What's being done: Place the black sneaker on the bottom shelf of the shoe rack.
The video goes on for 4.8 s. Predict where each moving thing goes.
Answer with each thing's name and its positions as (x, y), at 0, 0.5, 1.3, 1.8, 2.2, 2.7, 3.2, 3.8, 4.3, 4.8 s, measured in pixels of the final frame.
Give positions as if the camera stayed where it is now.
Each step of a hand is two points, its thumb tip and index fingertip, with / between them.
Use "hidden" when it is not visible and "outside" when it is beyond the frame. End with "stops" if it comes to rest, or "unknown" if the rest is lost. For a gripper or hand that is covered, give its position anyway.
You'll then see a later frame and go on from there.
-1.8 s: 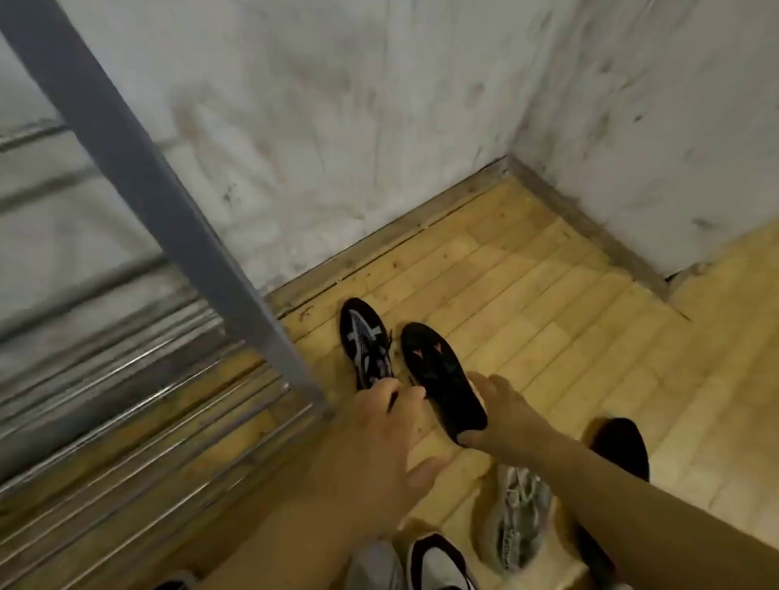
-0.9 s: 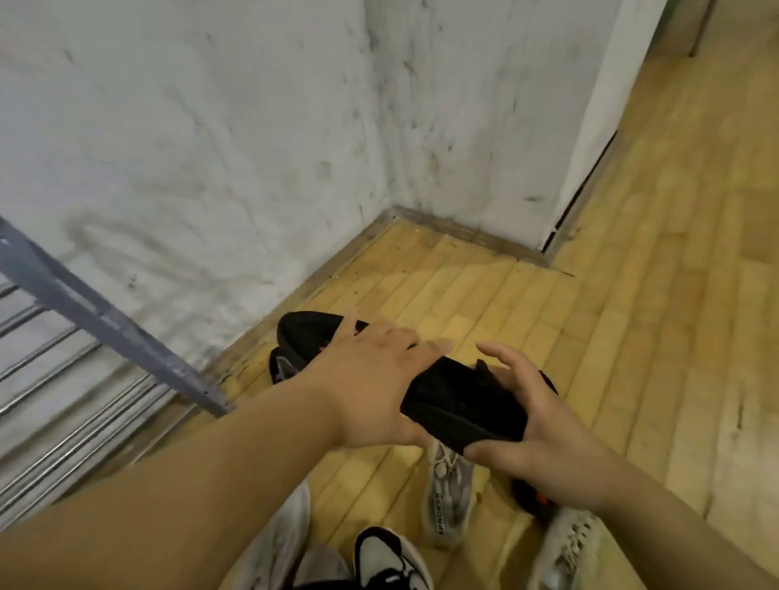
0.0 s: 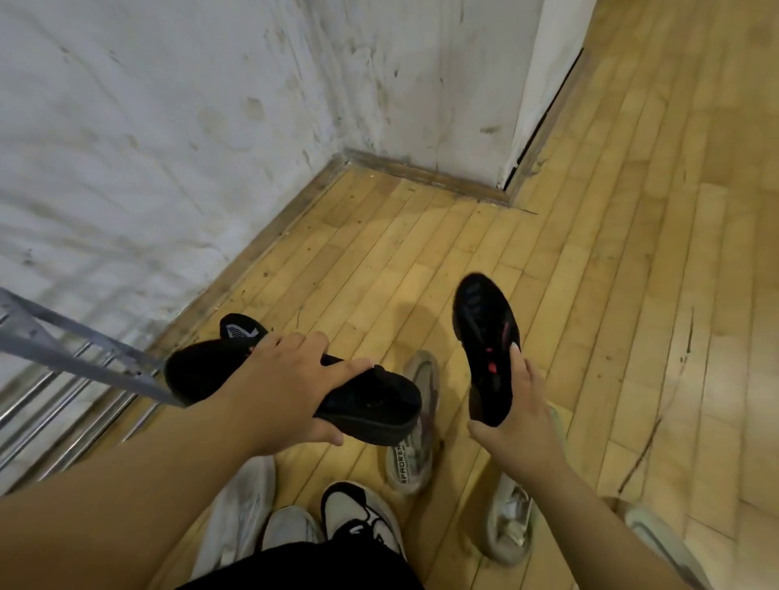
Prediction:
black sneaker with orange marks: (298, 387) (290, 416) outside hidden hidden hidden hidden hidden hidden hidden
black sneaker with red heel tab: (487, 347) (464, 404) outside hidden hidden hidden hidden hidden hidden hidden
left hand: (352, 436)/(370, 349) (340, 475)/(367, 377) outside unknown
right hand: (470, 422)/(516, 344) (416, 449)/(448, 337) outside unknown

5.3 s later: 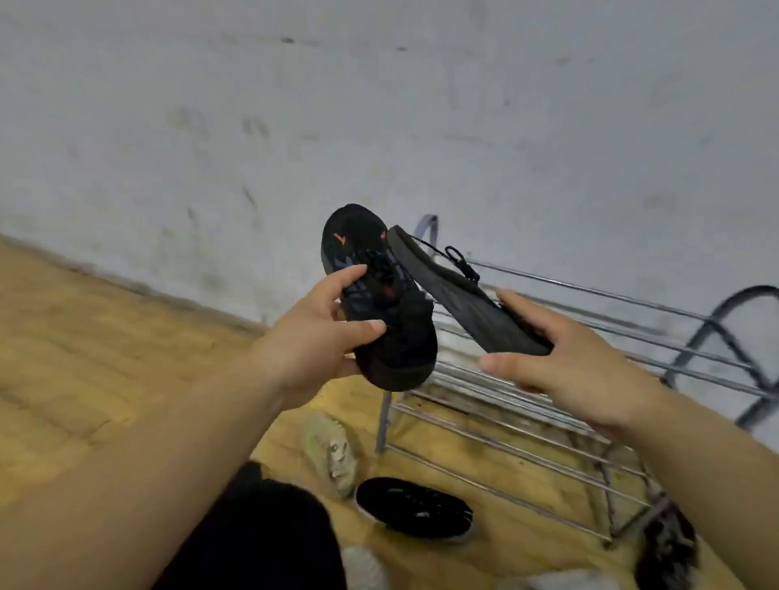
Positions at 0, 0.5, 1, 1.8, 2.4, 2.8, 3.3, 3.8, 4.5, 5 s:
black sneaker with orange marks: (472, 302) (625, 333) (637, 339) (636, 341) (700, 403) (711, 531) (660, 551) (594, 528) (589, 473) (589, 481)
black sneaker with orange marks: (379, 298) (529, 311) (546, 319) (547, 318) (566, 368) (552, 473) (542, 527) (534, 503) (549, 459) (541, 461)
left hand: (375, 326)/(367, 270) (514, 330)/(521, 285) (541, 318)/(532, 294) (539, 347)/(528, 312) (537, 407)/(544, 356) (527, 479)/(543, 438) (532, 551)/(538, 499) (528, 538)/(517, 496) (547, 496)/(533, 461) (535, 509)/(525, 471)
right hand: (479, 371)/(488, 284) (617, 375)/(648, 324) (635, 351)/(658, 325) (653, 366)/(665, 342) (737, 465)/(733, 410) (764, 570)/(730, 515) (671, 557)/(647, 524) (602, 571)/(604, 537) (587, 506)/(598, 484) (588, 528)/(592, 485)

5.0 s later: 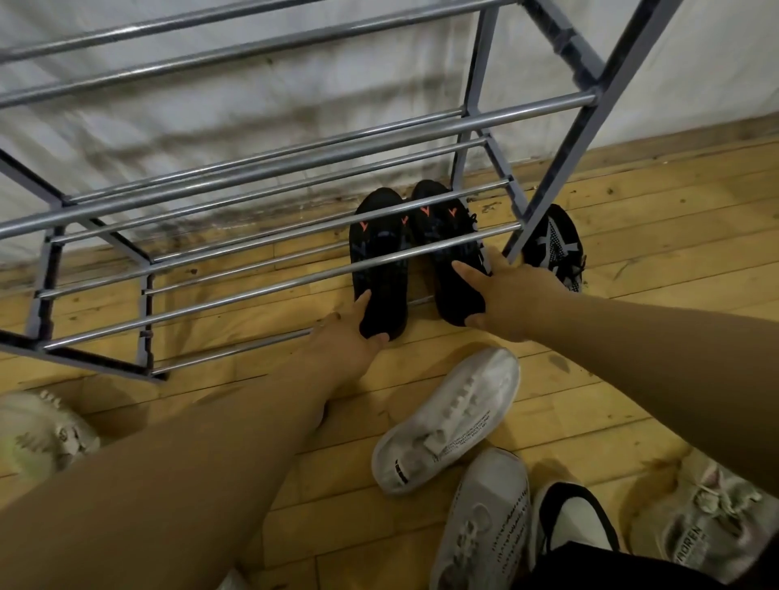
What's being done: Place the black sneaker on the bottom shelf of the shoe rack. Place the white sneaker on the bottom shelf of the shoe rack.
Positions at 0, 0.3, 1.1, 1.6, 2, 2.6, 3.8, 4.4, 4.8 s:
black sneaker with orange marks: (450, 252) (461, 262) (468, 267) stops
black sneaker with orange marks: (380, 262) (385, 273) (405, 279) stops
white sneaker with dashed side print: (482, 523) (482, 523) (482, 523) (477, 568) (460, 500) (459, 416) (380, 472) (400, 467) (424, 451)
white sneaker with heel lettering: outside outside outside outside outside outside outside (280, 588) (286, 512)
left hand: (392, 333)/(367, 285) (390, 342)/(370, 296) (416, 418)/(395, 365) (460, 550)/(455, 491) (424, 447)/(452, 446) (415, 465)/(392, 375) outside/(259, 493) outside/(261, 500) (279, 494)/(280, 414)
right hand: (463, 316)/(456, 255) (460, 330)/(455, 273) (478, 419)/(473, 372) (496, 454)/(480, 440) (528, 396)/(513, 388) (553, 400)/(548, 373) (455, 420)/(449, 396) (477, 407)/(471, 383) (520, 391)/(528, 364)

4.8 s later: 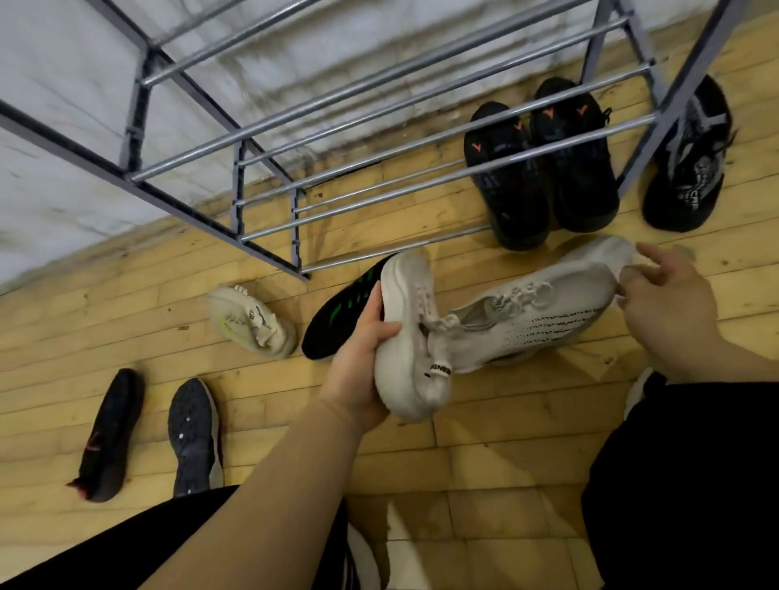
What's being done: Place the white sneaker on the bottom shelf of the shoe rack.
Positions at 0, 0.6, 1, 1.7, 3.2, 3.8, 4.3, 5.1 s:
white sneaker with dashed side print: (523, 319) hidden hidden (535, 322) (601, 480) stops
white sneaker with heel lettering: (411, 335) (528, 324) (541, 314) (476, 286) (483, 318) hidden hidden hidden
white sneaker with heel lettering: (599, 253) (599, 253) (599, 253) (599, 253) (584, 305) hidden hidden hidden
left hand: (406, 323)/(402, 275) (497, 315)/(513, 274) (478, 316)/(481, 277) (415, 302)/(421, 272) (425, 306)/(435, 272) unknown
right hand: (625, 263)/(638, 241) (596, 269)/(597, 237) (630, 267)/(625, 245) (605, 294)/(590, 263) (646, 249)/(621, 219) unknown

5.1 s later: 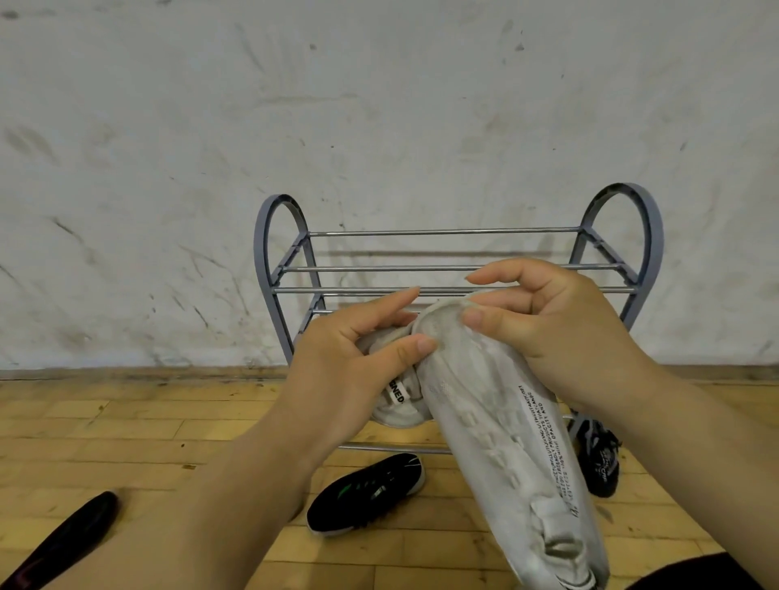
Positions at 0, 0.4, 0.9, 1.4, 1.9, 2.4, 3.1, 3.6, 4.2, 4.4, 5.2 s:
white sneaker with heel lettering: (399, 383) (402, 388) (330, 349) (365, 281) (386, 318) (395, 366) (469, 465) (482, 374) (470, 363) (479, 359) (494, 368)
white sneaker with heel lettering: (509, 444) (509, 445) (443, 357) (451, 283) (462, 306) (484, 351) (534, 461) (524, 377) (525, 365) (536, 360) (540, 374)
left hand: (428, 344)/(417, 287) (414, 334)/(425, 297) (314, 292)/(309, 266) (323, 287)/(294, 245) (392, 367)/(371, 279) (406, 433)/(384, 324) (491, 509)/(459, 424) (490, 415)/(478, 370) (487, 409)/(475, 370) (502, 401)/(485, 369) (506, 445)/(498, 395)
right hand: (464, 315)/(468, 280) (456, 319)/(461, 280) (478, 359)/(449, 311) (464, 287)/(483, 234) (482, 303)/(483, 263) (513, 401)/(489, 300) (560, 500)/(532, 426) (533, 402)/(535, 364) (512, 410)/(516, 363) (522, 398)/(526, 365) (582, 462)/(577, 441)

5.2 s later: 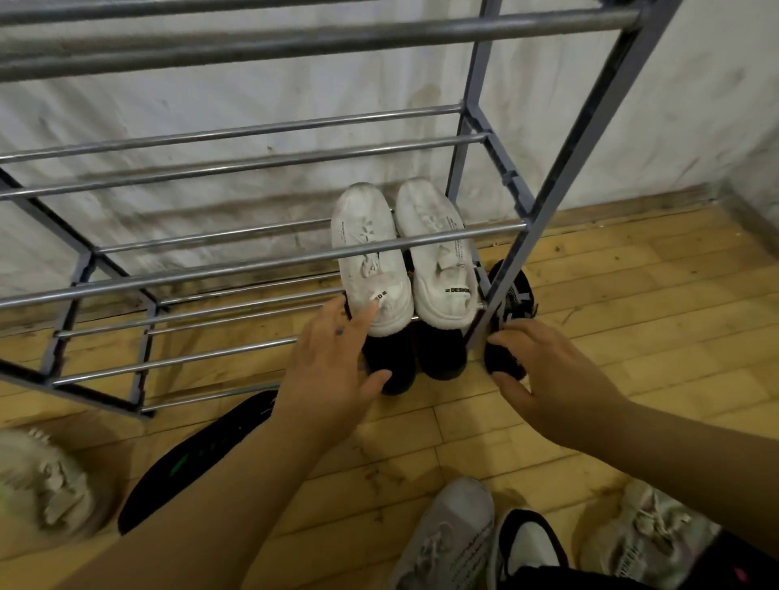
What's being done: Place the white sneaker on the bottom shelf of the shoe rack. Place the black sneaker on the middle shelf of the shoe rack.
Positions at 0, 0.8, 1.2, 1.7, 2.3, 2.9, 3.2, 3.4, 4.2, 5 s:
white sneaker with dashed side print: (446, 539) (430, 582) (411, 478) (412, 480) outside outside outside outside hidden hidden
black sneaker with gray pattern: (510, 310) (509, 319) (509, 356) (491, 432) hidden hidden hidden hidden hidden hidden
left hand: (388, 373)/(370, 300) (445, 527)/(433, 484) (409, 444)/(400, 403) (416, 505)/(407, 421) unknown
right hand: (496, 376)/(489, 343) (505, 385)/(492, 339) (511, 424)/(492, 394) (490, 447)/(464, 424) unknown

